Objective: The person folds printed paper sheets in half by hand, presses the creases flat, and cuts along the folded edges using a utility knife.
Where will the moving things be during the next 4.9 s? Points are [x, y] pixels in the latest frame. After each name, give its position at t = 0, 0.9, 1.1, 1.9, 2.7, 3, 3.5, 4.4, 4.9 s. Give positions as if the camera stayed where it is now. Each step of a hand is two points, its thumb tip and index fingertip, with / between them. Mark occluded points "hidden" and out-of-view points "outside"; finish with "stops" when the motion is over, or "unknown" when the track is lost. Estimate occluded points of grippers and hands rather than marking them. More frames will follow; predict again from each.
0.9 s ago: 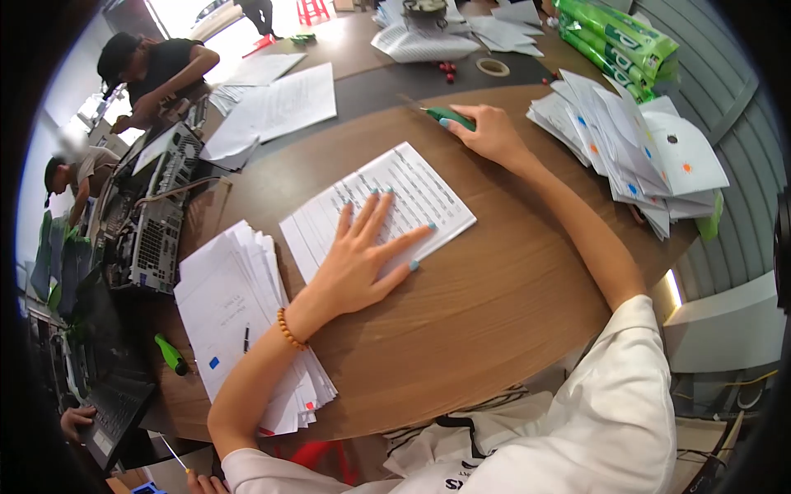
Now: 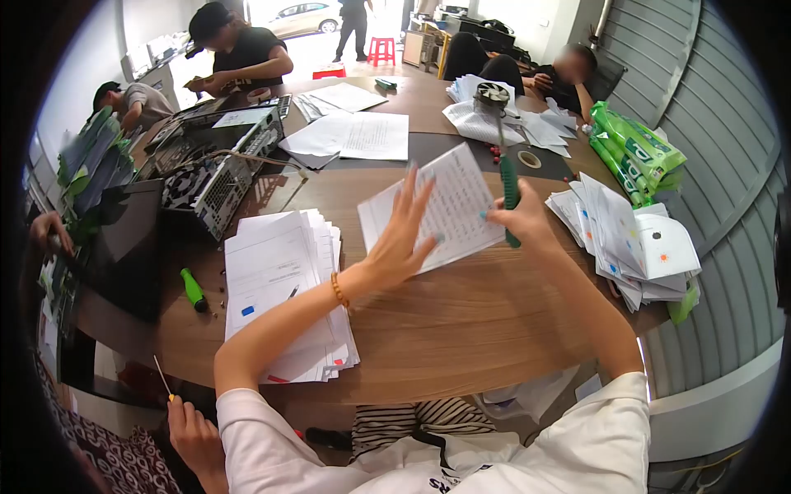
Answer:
green-handled utility knife: [508, 179] [274, 367] [300, 329] [593, 223] [568, 294] [541, 345] [531, 322] [529, 325] [537, 323]
folded paper sheets with printed text: [430, 210] [278, 280] stops
folded paper sheets with colorful paint splats: hidden hidden hidden [559, 233] [426, 301] [426, 300] [431, 296] [441, 300] [434, 303]
right hand: [485, 215]/[500, 192] [320, 350]/[305, 337] [348, 344]/[350, 318] [578, 237]/[593, 221] [568, 313]/[573, 300] [558, 364]/[558, 332] [548, 340]/[547, 309] [547, 343]/[544, 312] [553, 339]/[550, 308]

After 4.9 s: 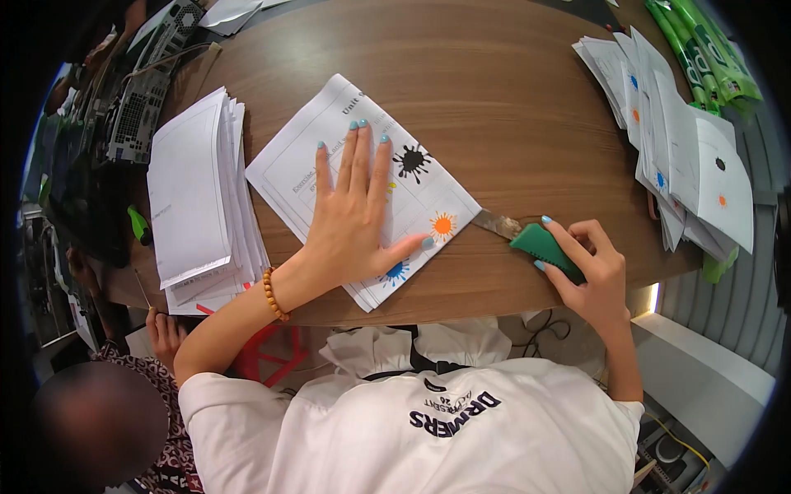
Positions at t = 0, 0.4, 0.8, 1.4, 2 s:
green-handled utility knife: [525, 236] [504, 206] [507, 197] [499, 174] [482, 177]
right hand: [546, 265]/[550, 221] [536, 234]/[530, 187] [536, 221]/[526, 174] [528, 200]/[513, 153] [515, 200]/[502, 154]

